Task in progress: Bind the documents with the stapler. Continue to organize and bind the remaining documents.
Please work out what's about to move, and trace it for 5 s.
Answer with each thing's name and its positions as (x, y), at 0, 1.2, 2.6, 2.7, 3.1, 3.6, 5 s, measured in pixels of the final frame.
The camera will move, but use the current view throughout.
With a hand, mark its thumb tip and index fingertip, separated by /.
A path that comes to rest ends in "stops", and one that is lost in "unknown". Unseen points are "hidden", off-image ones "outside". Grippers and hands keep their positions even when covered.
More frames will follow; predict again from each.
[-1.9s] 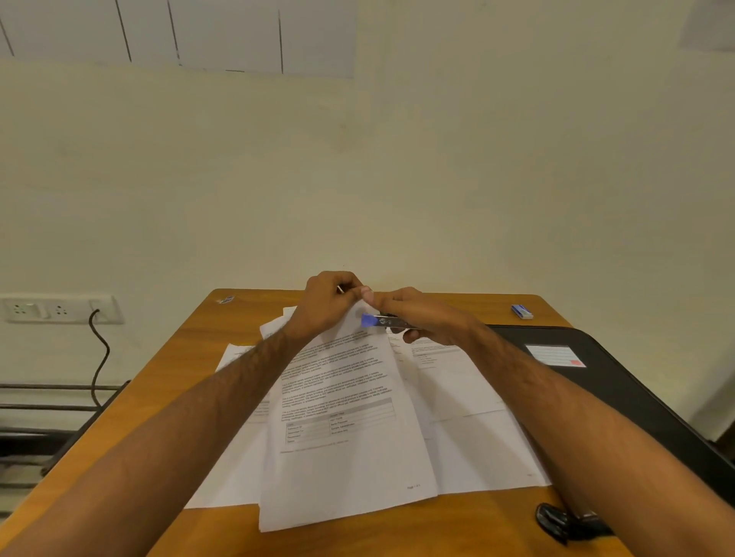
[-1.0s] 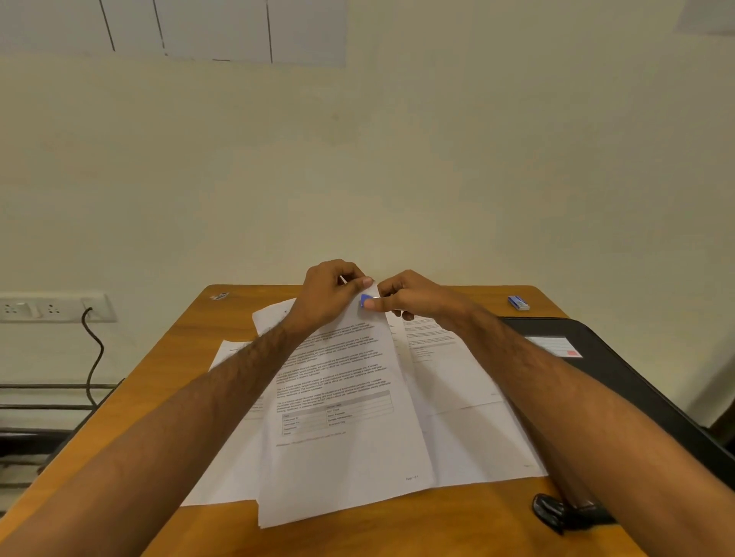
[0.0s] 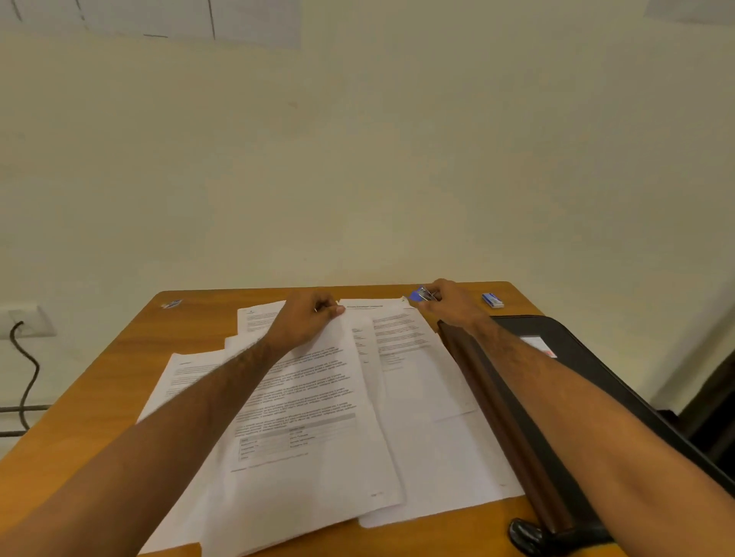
blue and silver stapler: (426, 295) (442, 307) stops
stapled packet of printed pages: (301, 427) (304, 413) (166, 340) (166, 340) (181, 342) (172, 343) (172, 343)
printed sheet with table: (178, 396) (178, 396) (248, 453) (266, 454) (293, 464) (300, 475) hidden
left hand: (341, 305)/(338, 314) (301, 268)/(301, 274) (104, 358)/(102, 335) (104, 358)/(103, 335) (125, 354)/(117, 336) (233, 379)/(242, 368) (282, 358)/(284, 335)
right hand: (419, 301)/(425, 300) (312, 352)/(306, 340) (243, 354)/(260, 330) (254, 358)/(268, 332) (274, 367)/(287, 343) (297, 406)/(301, 373) (374, 339)/(371, 332)

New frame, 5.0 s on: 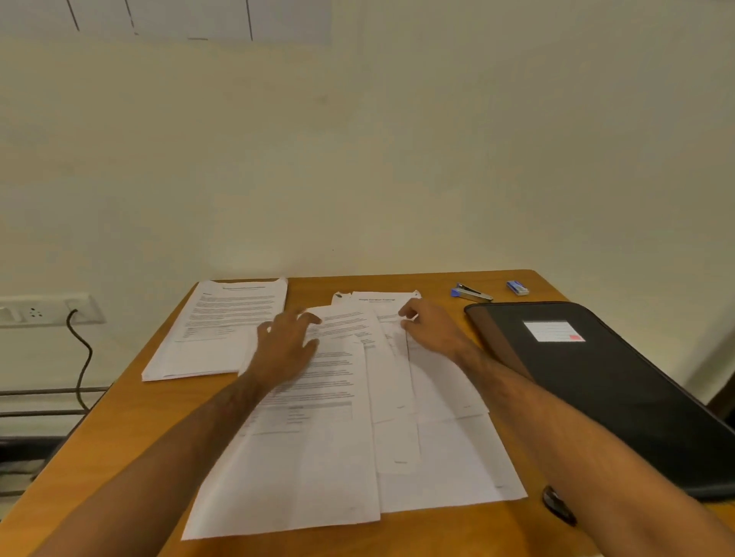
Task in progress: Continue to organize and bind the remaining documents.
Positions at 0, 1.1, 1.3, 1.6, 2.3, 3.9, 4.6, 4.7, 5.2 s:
printed title page: (385, 304) (391, 283) (403, 248) (406, 185) (273, 310) (160, 352) (250, 356) (258, 365) (246, 363)
printed sheet: hidden hidden hidden hidden hidden (268, 419) (323, 451) (323, 451) hidden
printed sheet: hidden hidden hidden hidden hidden hidden (349, 325) (356, 329) (340, 383)
left hand: (318, 339)/(319, 318) (366, 321)/(363, 305) (364, 296)/(358, 280) (350, 218)/(329, 192) (222, 296)/(233, 275) (157, 360)/(170, 355) (224, 347)/(229, 330) (228, 353)/(234, 335) (222, 354)/(228, 335)
right hand: (404, 321)/(401, 315) (406, 245)/(411, 243) (416, 198)/(421, 198) (433, 111)/(435, 111) (365, 230)/(365, 246) (341, 331)/(346, 324) (384, 336)/(377, 324) (396, 333)/(387, 321) (364, 358)/(388, 325)

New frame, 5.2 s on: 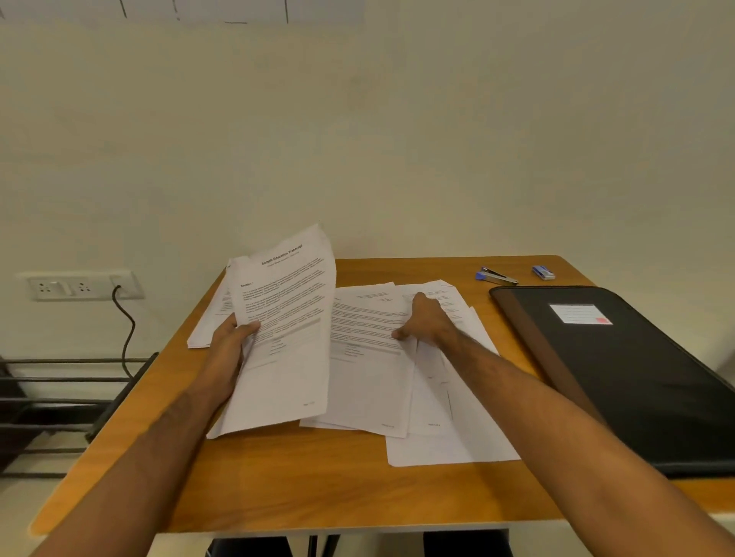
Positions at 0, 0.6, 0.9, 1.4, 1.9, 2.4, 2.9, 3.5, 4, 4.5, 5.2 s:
printed title page: (281, 335) (287, 335) (285, 325) (290, 343) (315, 364) (320, 365) (321, 367) (322, 352) (293, 302) (352, 350) (351, 354)
printed sheet: (367, 358) (376, 344) (368, 335) (369, 358) hidden hidden hidden hidden hidden hidden hidden
printed sheet: hidden hidden hidden hidden (437, 316) (439, 344) (455, 293) (466, 260) (394, 324) hidden hidden
printed sheet with curled corner: hidden hidden hidden hidden hidden hidden hidden (479, 365) (479, 365) (459, 334) (456, 325)
left hand: (259, 325)/(265, 309) (259, 325)/(262, 308) (253, 317)/(256, 299) (265, 329)/(272, 316) (278, 332)/(281, 322) (283, 334)/(284, 324) (283, 336)/(286, 329) (286, 317)/(286, 304) (282, 297)/(287, 284) (309, 322)/(310, 315) (308, 326)/(308, 316)
right hand: (391, 335)/(414, 304) (396, 321)/(404, 306) (381, 298)/(386, 282) (379, 328)/(377, 315) (381, 349)/(371, 315) (413, 339)/(452, 303) (480, 256)/(477, 256) (497, 224)/(492, 218) (434, 319)/(430, 305) (451, 326)/(479, 304) (458, 332)/(484, 307)

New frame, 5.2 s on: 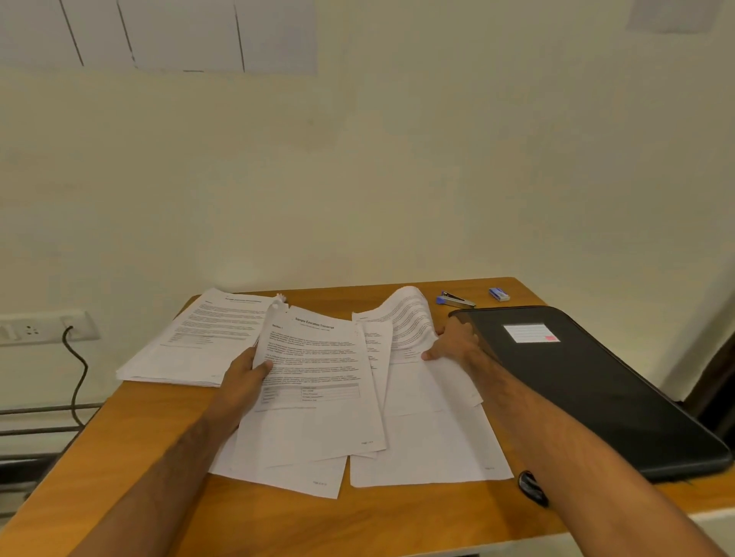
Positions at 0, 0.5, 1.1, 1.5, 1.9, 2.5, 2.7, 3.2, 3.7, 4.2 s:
printed title page: (316, 385) (311, 385) (314, 384) (304, 369) (312, 380) (316, 380) (315, 382) (334, 361) (360, 320) (361, 333)
printed sheet with curled corner: (416, 350) (427, 294) (425, 278) (434, 283) (391, 349) (391, 354) (389, 350) hidden hidden hidden
printed sheet: (427, 439) (427, 439) (427, 439) (427, 439) (427, 439) (445, 415) (455, 404) (501, 307) (502, 268) (471, 351)
left hand: (271, 359)/(271, 349) (270, 359)/(271, 347) (272, 358)/(274, 344) (261, 353)/(262, 341) (271, 356)/(273, 343) (274, 358)/(276, 348) (274, 359)/(277, 347) (294, 324)/(298, 314) (315, 286)/(319, 273) (316, 295)/(322, 292)
right hand: (420, 357)/(444, 331) (438, 303)/(456, 279) (442, 292)/(453, 266) (440, 284)/(467, 276) (401, 331)/(411, 326) (434, 365)/(447, 338) (445, 341)/(443, 329) (499, 238)/(491, 240) (503, 213)/(493, 213) (427, 271)/(419, 273)

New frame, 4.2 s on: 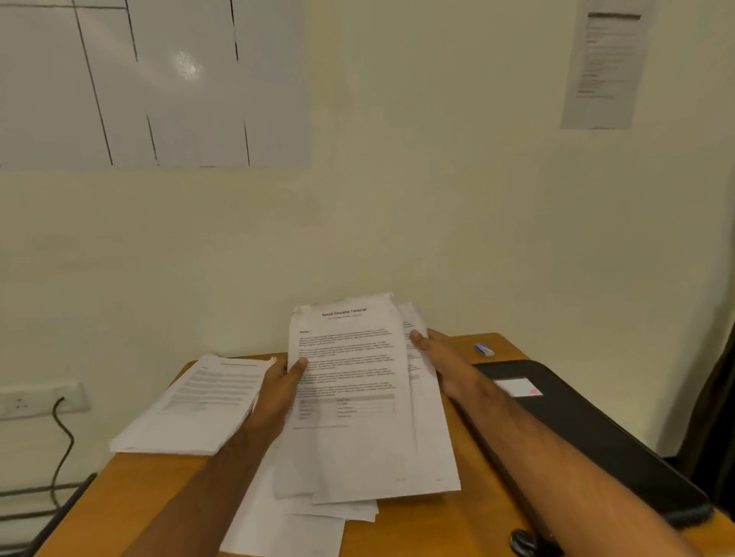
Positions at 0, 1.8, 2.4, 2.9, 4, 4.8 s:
printed title page: (350, 396) (380, 413) (376, 390) (369, 386) (410, 366) (345, 394)
printed sheet: hidden (326, 474) (326, 474) (326, 474) (326, 448) (290, 409)
left hand: (307, 360)/(313, 357) (310, 418)/(304, 402) (307, 391)/(299, 372) (315, 381)/(312, 374) (297, 436)/(278, 403) (306, 374)/(306, 367)
right hand: (410, 333)/(402, 336) (417, 390)/(412, 372) (411, 371)/(410, 363) (404, 361)/(405, 353) (419, 379)/(423, 367) (380, 369)/(378, 360)

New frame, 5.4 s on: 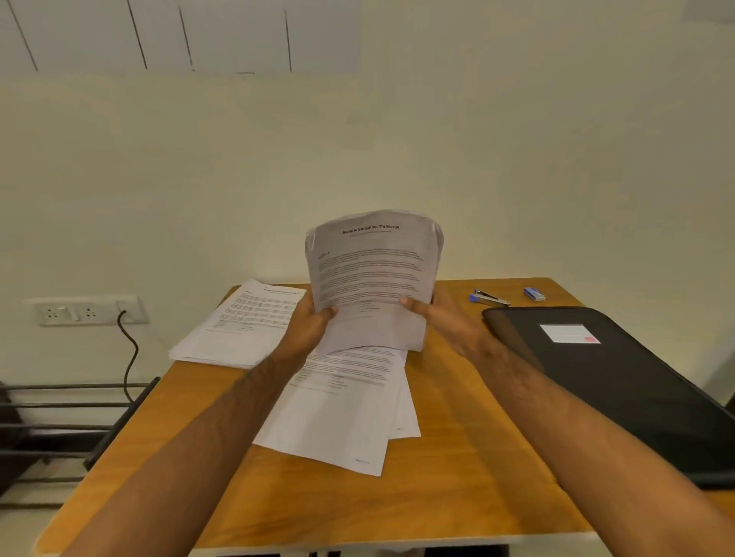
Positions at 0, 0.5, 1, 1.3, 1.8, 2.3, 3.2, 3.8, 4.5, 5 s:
printed title page: (372, 284) (432, 279) (433, 284) (417, 277) (444, 260) (445, 292) (424, 301) (385, 324) (400, 333) (392, 367)
printed sheet: (335, 408) (329, 397) (326, 359) (310, 334) (357, 359) (405, 401) stops
printed sheet: (405, 413) (405, 413) (405, 413) (405, 413) (405, 413) (320, 400) (303, 341) (315, 354) hidden hidden
left hand: (336, 309)/(338, 286) (322, 361)/(303, 339) (301, 325)/(301, 317) (295, 308)/(292, 301) (334, 323)/(332, 306) (348, 342)/(348, 321) (292, 328)/(285, 323) (324, 286)/(335, 286) (327, 337)/(322, 319) (327, 344)/(324, 329)
right hand: (399, 297)/(398, 284) (454, 294)/(458, 287) (450, 303)/(451, 292) (435, 295)/(435, 283) (458, 282)/(458, 269) (457, 316)/(456, 301) (438, 321)/(432, 302) (414, 317)/(406, 305) (433, 329)/(430, 326) (360, 352)/(361, 321)

